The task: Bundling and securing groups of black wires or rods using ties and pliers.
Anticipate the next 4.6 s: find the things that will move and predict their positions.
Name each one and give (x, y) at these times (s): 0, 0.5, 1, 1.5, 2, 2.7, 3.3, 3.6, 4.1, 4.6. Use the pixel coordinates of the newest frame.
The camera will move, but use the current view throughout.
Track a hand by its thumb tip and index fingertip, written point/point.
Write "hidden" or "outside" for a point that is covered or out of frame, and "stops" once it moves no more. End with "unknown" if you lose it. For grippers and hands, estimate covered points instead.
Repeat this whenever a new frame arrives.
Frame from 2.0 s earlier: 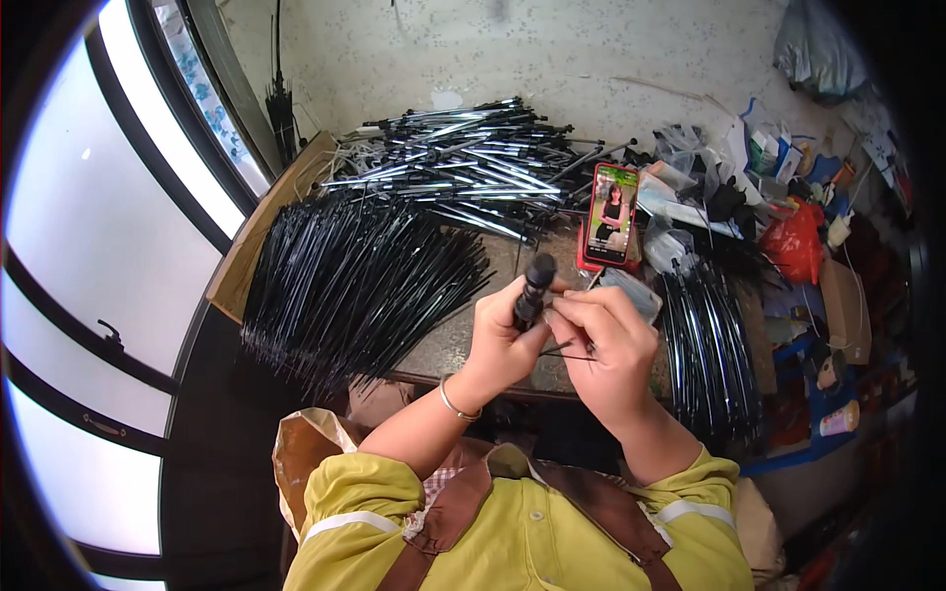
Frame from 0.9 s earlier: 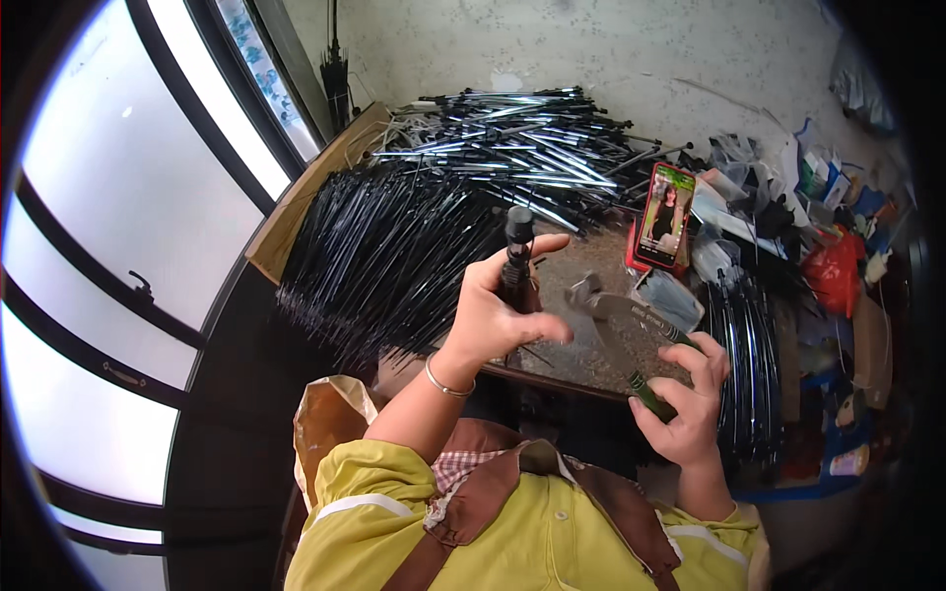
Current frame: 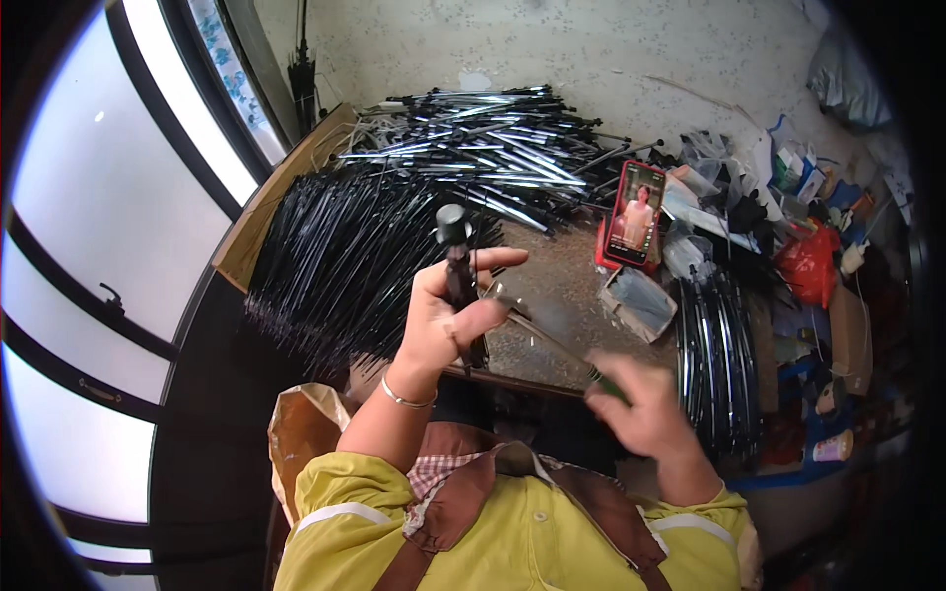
black folded umbrella frame: (461, 284) (504, 290) (506, 286) (506, 290) (513, 299) (508, 305) (485, 315) (606, 305) (716, 370) hidden
green-handled pliers: (562, 352) (575, 380) (562, 369) (568, 375) (553, 384) (572, 369) (603, 334) stops
left hand: (517, 333)/(511, 254) (556, 344)/(554, 245) (559, 347)/(557, 259) (573, 348)/(561, 279) (570, 334)/(564, 279) (558, 329)/(556, 285) (509, 305)/(527, 269) (461, 250)/(548, 202) (546, 327)/(556, 321) (513, 329)/(517, 317)
right hand: (592, 388)/(603, 349) (579, 420)/(578, 388) (567, 420)/(564, 376) (573, 421)/(556, 378) (527, 443)/(525, 434) (557, 403)/(564, 396) (605, 362)/(631, 341) (608, 370)/(644, 321) (701, 379)/(733, 354) (680, 369)/(713, 332)

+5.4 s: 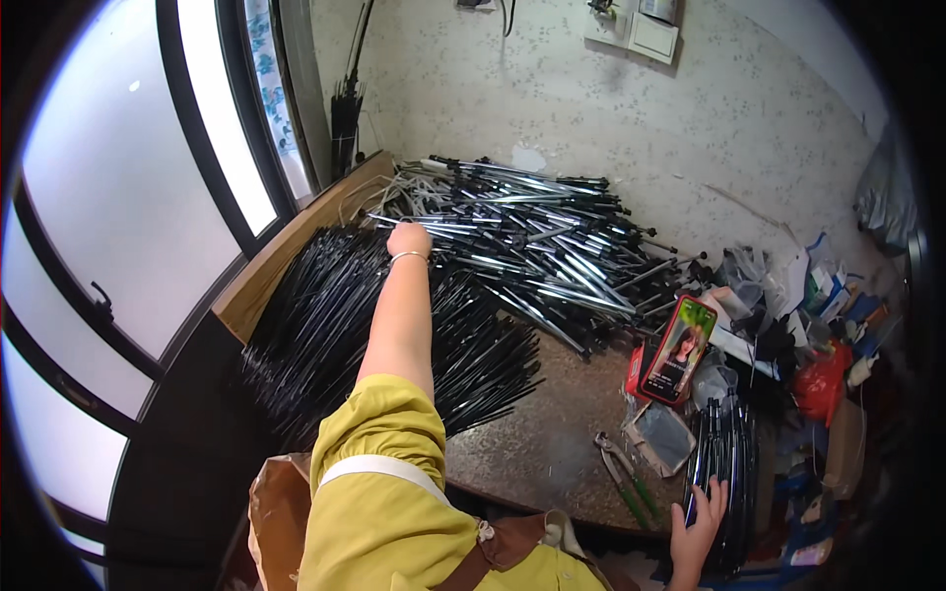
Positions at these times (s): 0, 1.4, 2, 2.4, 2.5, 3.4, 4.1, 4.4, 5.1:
bundle of black umbrella frames: (723, 473) (723, 473) (723, 473) (723, 473) (723, 473) (723, 473) (712, 503) (698, 504) (674, 387)
white plastic tie strap: hidden (406, 226) (411, 234) (604, 430) (615, 528) (742, 501) (723, 473) (712, 476) (607, 453)
left hand: (415, 235)/(412, 231) (386, 201)/(373, 194) (399, 194)/(400, 214) (622, 545)/(631, 540) (601, 575)/(609, 571) (694, 459)/(701, 467) (705, 449)/(698, 457) (689, 456)/(687, 469) (644, 334)/(650, 348)
right hand: (678, 512)/(697, 492) (657, 536)/(672, 519) (647, 535)/(656, 519) (668, 510)/(636, 509) (659, 519)/(631, 525) (812, 481)/(783, 475) (769, 467)/(751, 473) (735, 476)/(714, 476) (709, 381)/(688, 365)

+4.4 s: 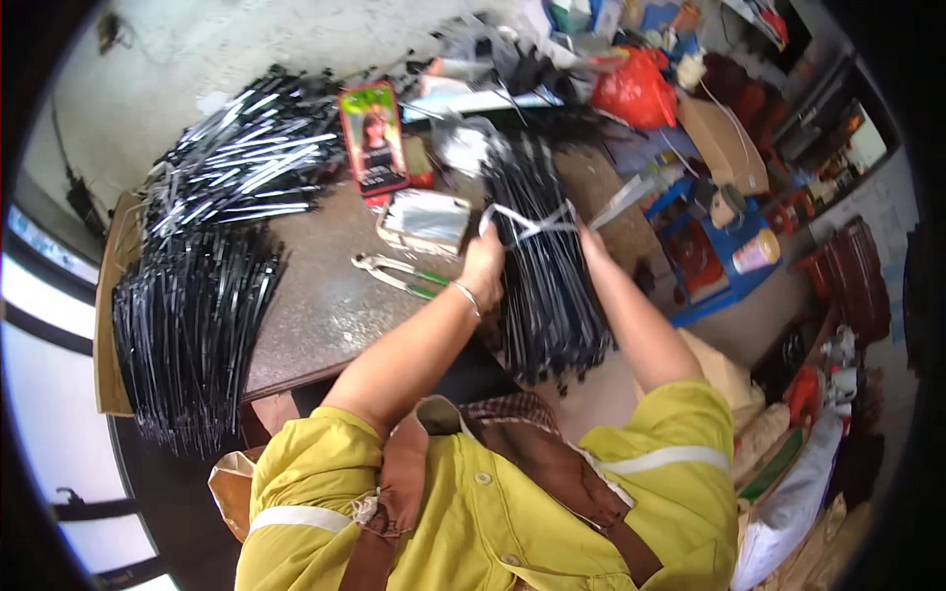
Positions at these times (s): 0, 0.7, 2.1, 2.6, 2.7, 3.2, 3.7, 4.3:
bundle of black umbrella frames: (541, 259) (316, 174) (324, 338) (320, 334) (317, 337) (303, 336) stops
white plastic tie strap: (535, 225) (308, 276) (286, 319) (309, 328) (309, 327) (302, 326) stops
left hand: (480, 220)/(496, 233) (213, 170)/(253, 168) (298, 316)/(294, 316) (287, 330)/(290, 335) (276, 330)/(278, 335) (280, 293)/(288, 309) (305, 329)/(309, 331) (284, 328)/(274, 338)
right hand: (566, 210)/(549, 224) (364, 141)/(339, 146) (305, 305)/(288, 283) (295, 313)/(289, 297) (276, 306)/(283, 298) (283, 276)/(296, 308) (285, 335)/(305, 333) (322, 303)/(313, 289)

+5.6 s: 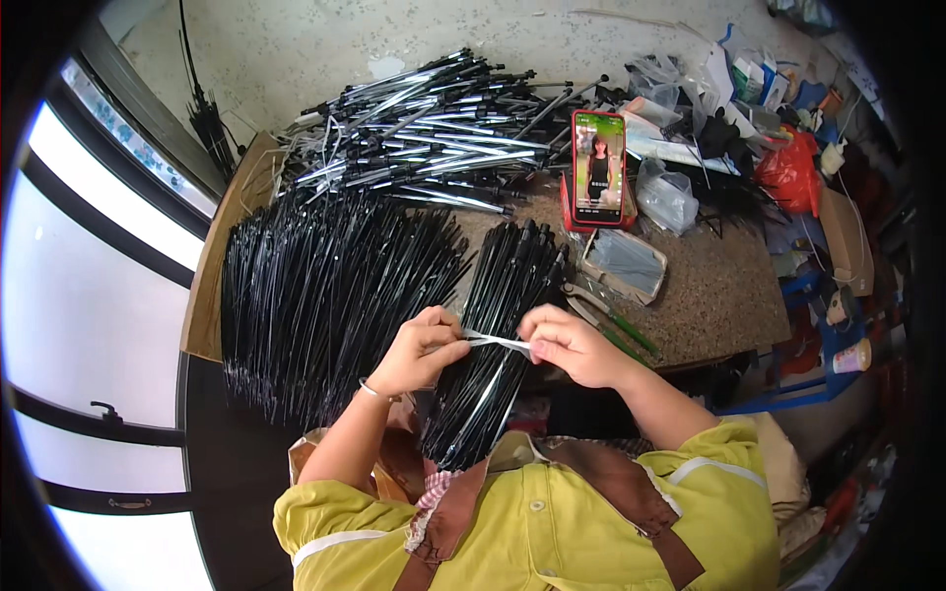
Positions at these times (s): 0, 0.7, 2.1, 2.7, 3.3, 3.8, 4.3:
bundle of black umbrella frames: (492, 343) (492, 343) (492, 343) (512, 323) (543, 293) (555, 323) (780, 367)
white plastic tie strap: (498, 341) (488, 339) (508, 342) (507, 348) (530, 401) (533, 434) (714, 413)
left hand: (469, 340)/(452, 354) (453, 357)/(453, 365) (494, 342)/(489, 331) (466, 298)/(481, 297) (498, 359)/(459, 261) (547, 422)/(456, 267) (627, 436)/(644, 318)
right hand: (529, 345)/(538, 353) (521, 301)/(534, 319) (528, 340)/(531, 337) (512, 329)/(535, 302) (551, 384)/(599, 262) (558, 416)/(601, 282) (757, 426)/(782, 364)

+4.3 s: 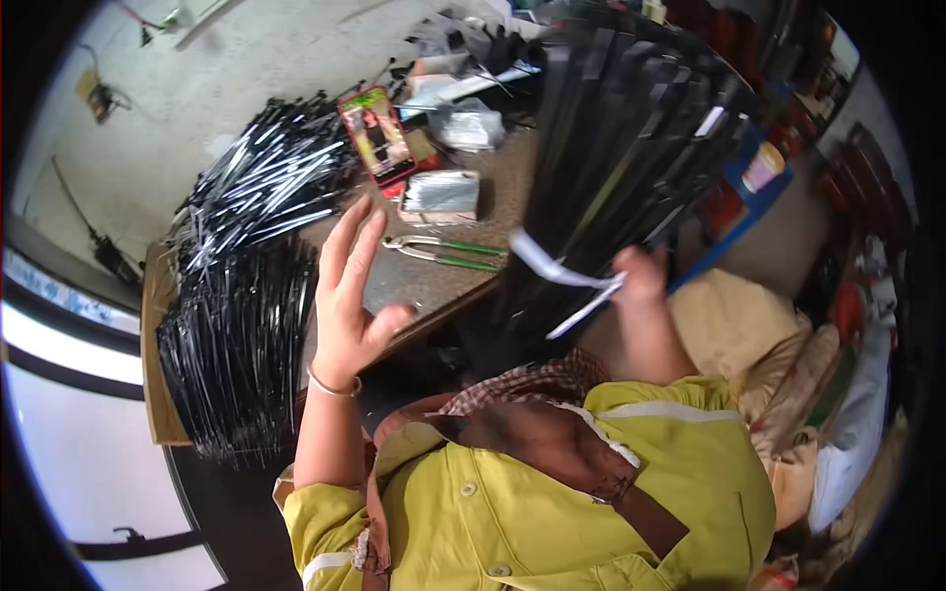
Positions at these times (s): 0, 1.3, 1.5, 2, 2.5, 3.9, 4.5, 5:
green-handled pliers: (443, 251) (443, 251) (443, 251) (443, 251) (443, 251) hidden (423, 253) (413, 277)
handful of thin black ribs: hidden hidden (352, 319) (342, 320) (361, 342) (351, 253) (372, 309) (382, 267)
left hand: (428, 323)/(382, 218) (343, 314)/(307, 298) (361, 321)/(330, 306) (355, 329)/(328, 320) (361, 366)/(337, 348) (379, 330)/(382, 320) (426, 356)/(442, 377) (418, 391)/(415, 395)
right hand: (617, 260)/(619, 192) (674, 247)/(671, 243) (642, 185)/(641, 182) (379, 133)/(370, 106) (395, 146)/(381, 123) (281, 195)/(288, 184) (462, 274)/(455, 259) (440, 321)/(434, 338)

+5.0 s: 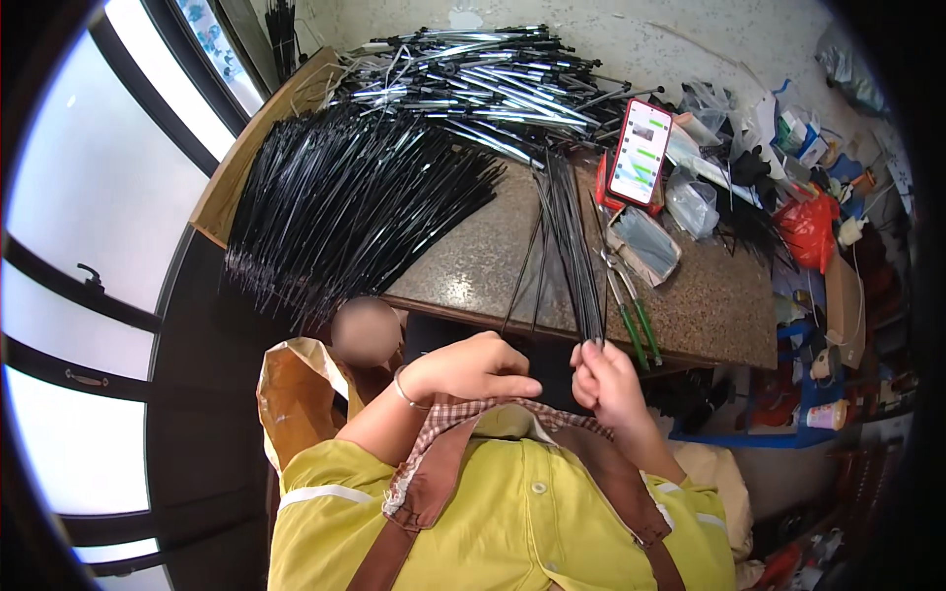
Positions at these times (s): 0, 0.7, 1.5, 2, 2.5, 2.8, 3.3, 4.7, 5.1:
handful of thin black ribs: (572, 259) (555, 248) (547, 223) (549, 220) (595, 314) (559, 264) (538, 266) (540, 263) (546, 264)
left hand: (537, 391)/(520, 388) (559, 159)/(576, 167) (543, 169)/(555, 171) (562, 170)/(573, 181) (589, 399)/(591, 396) (548, 330)/(548, 317) (562, 272)/(575, 261) (582, 257)/(593, 256) (581, 254)/(592, 251)
right hand: (585, 344)/(564, 350) (566, 379)/(551, 372) (594, 353)/(577, 351) (523, 385)/(517, 376) (606, 231)/(593, 220) (591, 206)/(585, 219) (586, 271)/(595, 247) (650, 247)/(650, 241) (616, 243)/(614, 232)

